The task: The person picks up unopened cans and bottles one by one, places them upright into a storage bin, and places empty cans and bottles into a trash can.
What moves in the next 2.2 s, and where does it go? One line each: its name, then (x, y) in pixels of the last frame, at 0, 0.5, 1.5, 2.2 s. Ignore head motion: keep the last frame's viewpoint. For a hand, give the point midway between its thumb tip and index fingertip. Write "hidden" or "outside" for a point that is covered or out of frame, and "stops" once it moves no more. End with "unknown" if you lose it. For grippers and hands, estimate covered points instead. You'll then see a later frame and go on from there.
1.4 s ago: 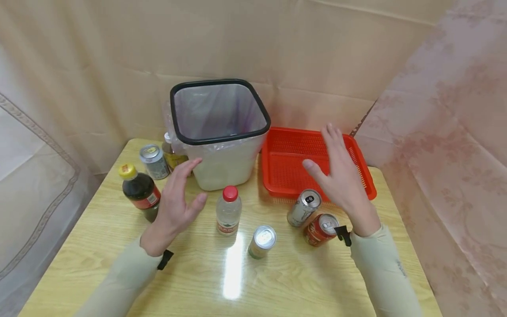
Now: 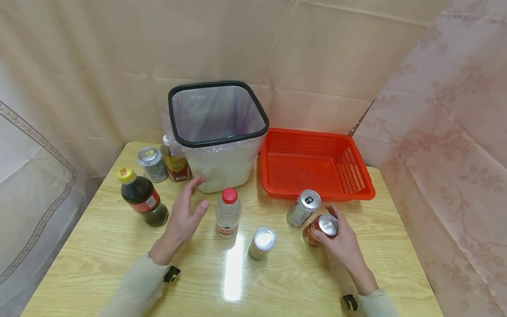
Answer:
unopened red cola can: (321, 230) (320, 229) (356, 163) (336, 148)
right hand: (322, 217) (320, 222) (359, 152) (336, 138)

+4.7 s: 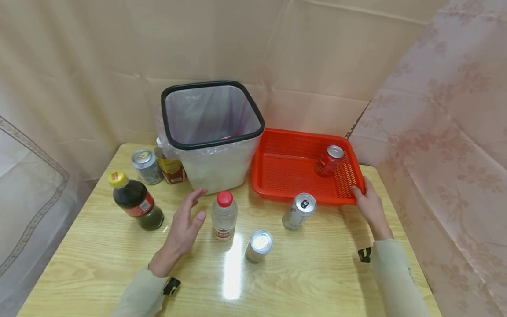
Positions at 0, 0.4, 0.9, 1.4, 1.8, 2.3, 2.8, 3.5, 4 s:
water bottle with red cap: (224, 216) (224, 216) (225, 214) (226, 214) (233, 204) (265, 173) (283, 159) (279, 165) (280, 166)
left hand: (205, 198) (215, 199) (237, 203) (237, 205) (247, 197) (281, 165) (297, 150) (289, 156) (289, 159)

